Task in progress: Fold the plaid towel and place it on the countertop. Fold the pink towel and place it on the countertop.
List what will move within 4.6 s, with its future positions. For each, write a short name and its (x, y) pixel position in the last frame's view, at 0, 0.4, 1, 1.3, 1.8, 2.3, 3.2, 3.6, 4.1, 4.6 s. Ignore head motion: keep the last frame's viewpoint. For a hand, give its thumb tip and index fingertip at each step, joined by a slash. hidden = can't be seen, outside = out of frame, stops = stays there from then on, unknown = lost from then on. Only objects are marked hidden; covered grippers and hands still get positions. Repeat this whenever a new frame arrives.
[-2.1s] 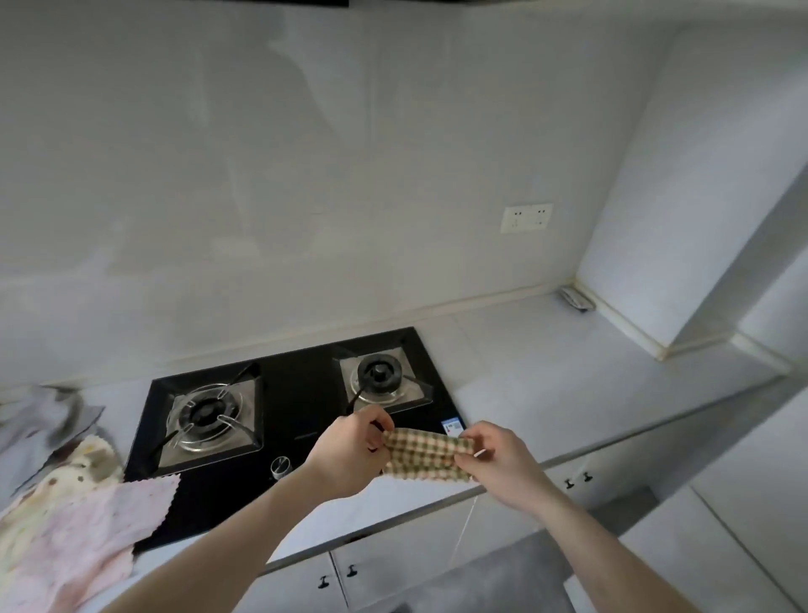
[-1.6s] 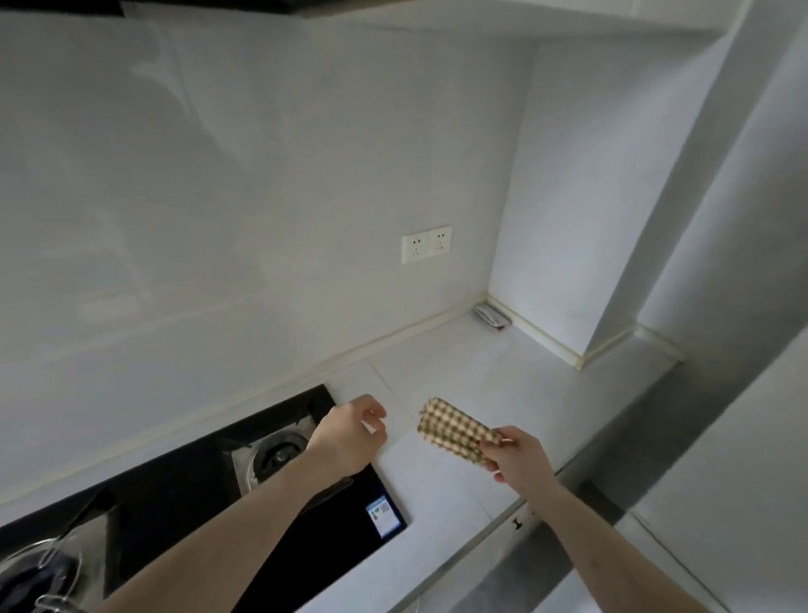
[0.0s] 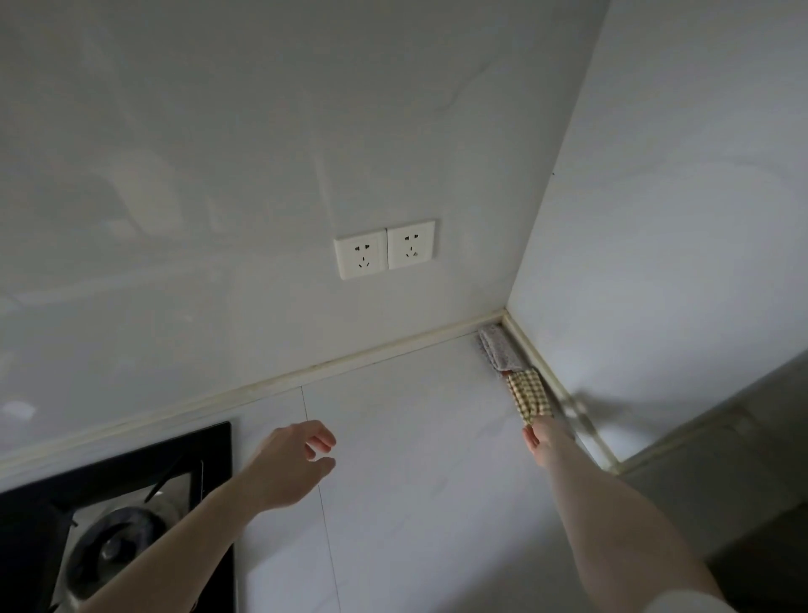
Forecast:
left hand: (330, 458)/(335, 446) (310, 486)/(315, 472) outside outside unknown
right hand: (537, 423)/(542, 422) (515, 455)/(536, 457) outside/(217, 560) outside outside outside outside outside outside outside

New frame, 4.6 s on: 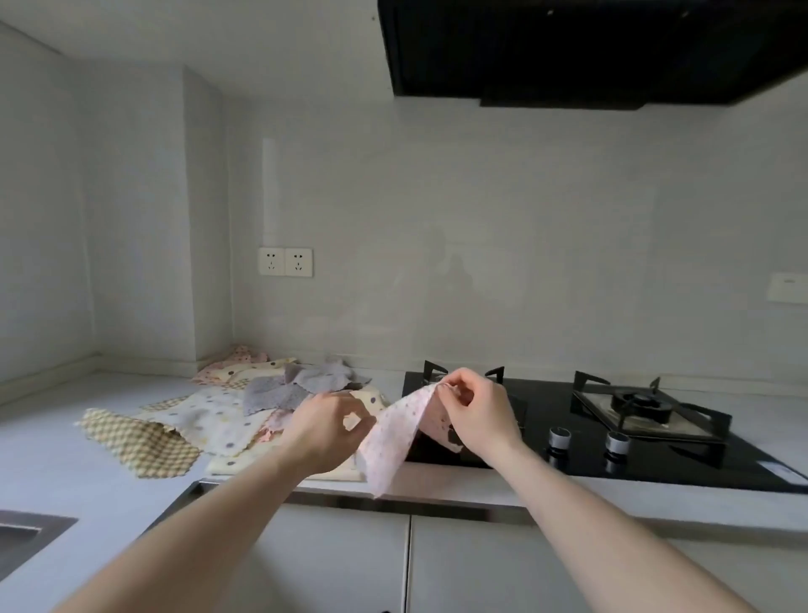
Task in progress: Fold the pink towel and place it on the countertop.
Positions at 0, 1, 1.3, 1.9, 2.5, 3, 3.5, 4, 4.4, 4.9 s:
pink speckled towel: (404, 434) (437, 450) (441, 457) (442, 446) (444, 459) (436, 460) (447, 460) (410, 466) (416, 458) (409, 463)
left hand: (373, 423)/(367, 424) (401, 377)/(383, 379) (404, 394)/(393, 395) (394, 399)/(407, 405) (405, 462)/(400, 460) (388, 438)/(378, 424) (386, 441)/(380, 436) (375, 436)/(376, 426) (394, 428)/(384, 424) (390, 437)/(387, 434)
right hand: (443, 392)/(443, 401) (499, 353)/(517, 368) (499, 378)/(498, 382) (505, 408)/(494, 407) (515, 469)/(502, 476) (487, 440)/(499, 434) (498, 439)/(500, 433) (393, 425)/(404, 414) (434, 426)/(444, 418) (422, 439)/(424, 413)

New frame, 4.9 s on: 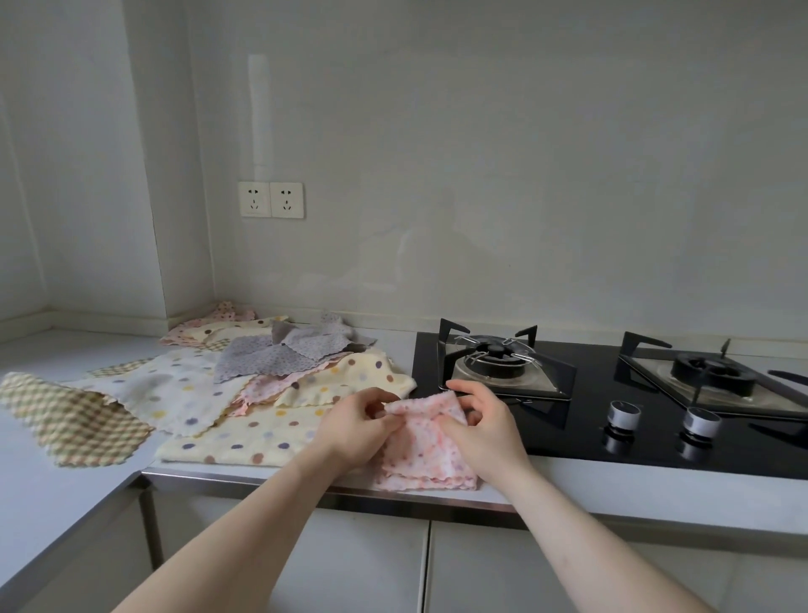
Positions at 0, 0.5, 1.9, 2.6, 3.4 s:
pink speckled towel: (423, 444) (423, 438) (420, 430) (421, 420) (538, 317)
left hand: (400, 413)/(397, 408) (398, 399)/(401, 406) (411, 419)/(384, 405) (400, 417)/(398, 413) (516, 316)/(504, 325)
right hand: (443, 416)/(446, 383) (459, 410)/(450, 399) (442, 424)/(449, 419) (453, 422)/(449, 416) (579, 320)/(572, 313)

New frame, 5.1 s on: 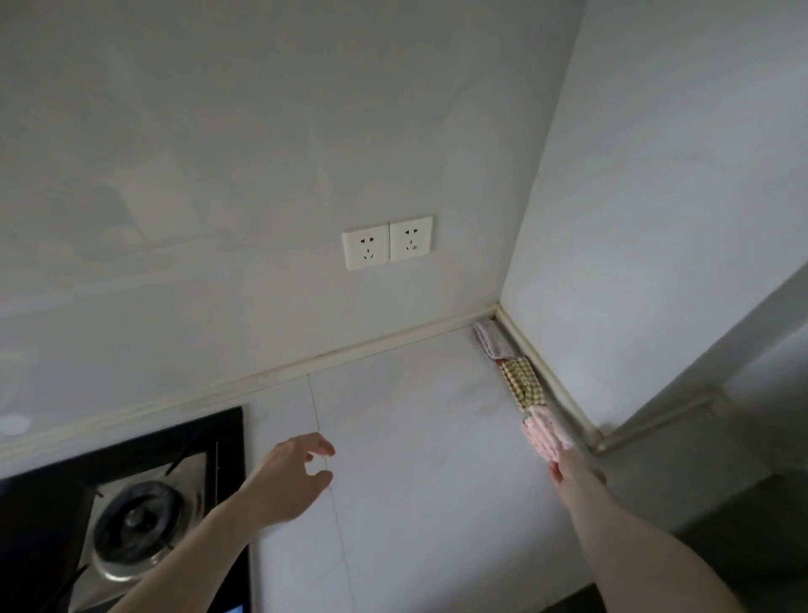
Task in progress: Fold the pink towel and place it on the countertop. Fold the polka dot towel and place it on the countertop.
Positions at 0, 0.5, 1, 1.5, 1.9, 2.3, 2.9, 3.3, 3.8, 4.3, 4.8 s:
left hand: (327, 470)/(334, 450) (317, 488)/(325, 468) outside outside unknown

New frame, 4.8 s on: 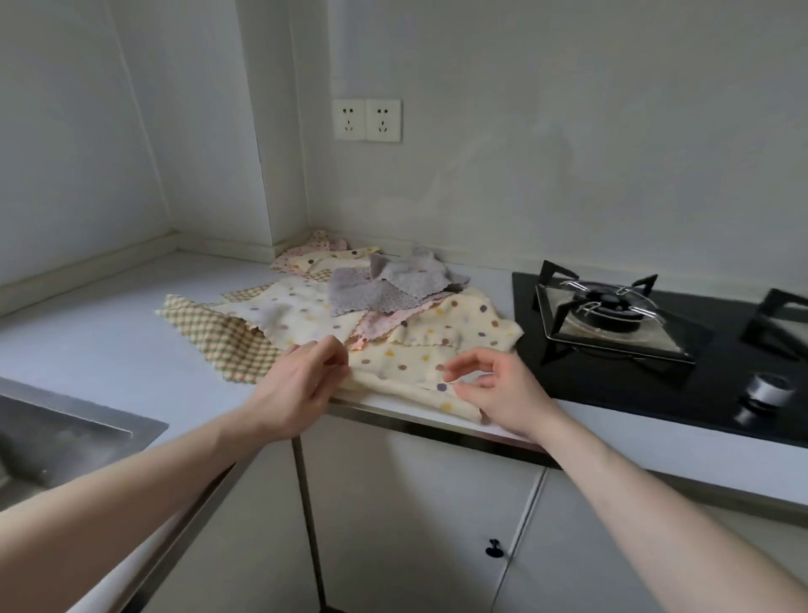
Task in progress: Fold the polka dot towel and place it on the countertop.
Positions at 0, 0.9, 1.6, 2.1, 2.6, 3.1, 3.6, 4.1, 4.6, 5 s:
cream polka dot towel: (404, 377) (407, 380) (441, 394) (528, 399) (566, 468) (587, 445) (522, 416) (505, 408) (510, 379) (511, 374)
left hand: (345, 368)/(340, 370) (362, 425)/(361, 403) (462, 340)/(446, 271) (511, 374)/(524, 306) (475, 325)/(455, 365) (523, 402)/(509, 364) (486, 333)/(464, 351) (453, 308)/(435, 335) (467, 278)/(470, 303) (461, 308)/(465, 317)
right hand: (456, 390)/(448, 374) (438, 439)/(446, 415) (580, 278)/(567, 283) (670, 365)/(673, 320) (643, 339)/(640, 349) (592, 322)/(585, 339) (619, 305)/(615, 322) (607, 318)/(608, 335) (616, 298)/(613, 303) (614, 333)/(605, 337)

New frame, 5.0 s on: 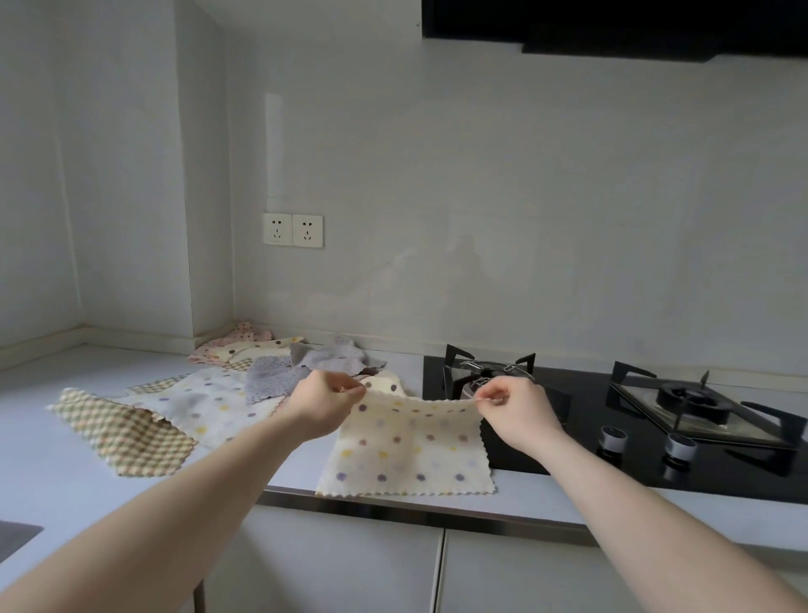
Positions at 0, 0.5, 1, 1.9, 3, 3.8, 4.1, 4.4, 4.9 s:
cream polka dot towel: (410, 445) (404, 462) (403, 463) (410, 460) (416, 461) (378, 467) (385, 460) stops
left hand: (361, 386)/(365, 394) (347, 462)/(349, 467) (347, 447)/(340, 465) (420, 480)/(414, 447) (348, 441)/(346, 438) (340, 425)/(343, 439) (358, 423)/(346, 439) (356, 437)/(347, 440) (357, 439)/(345, 446)
right hand: (482, 399)/(475, 403) (482, 467)/(473, 471) (475, 455)/(477, 463) (450, 440)/(476, 416) (484, 425)/(492, 418) (366, 455)/(380, 413) (407, 422)/(416, 406) (408, 421)/(416, 414) (402, 441)/(407, 417)

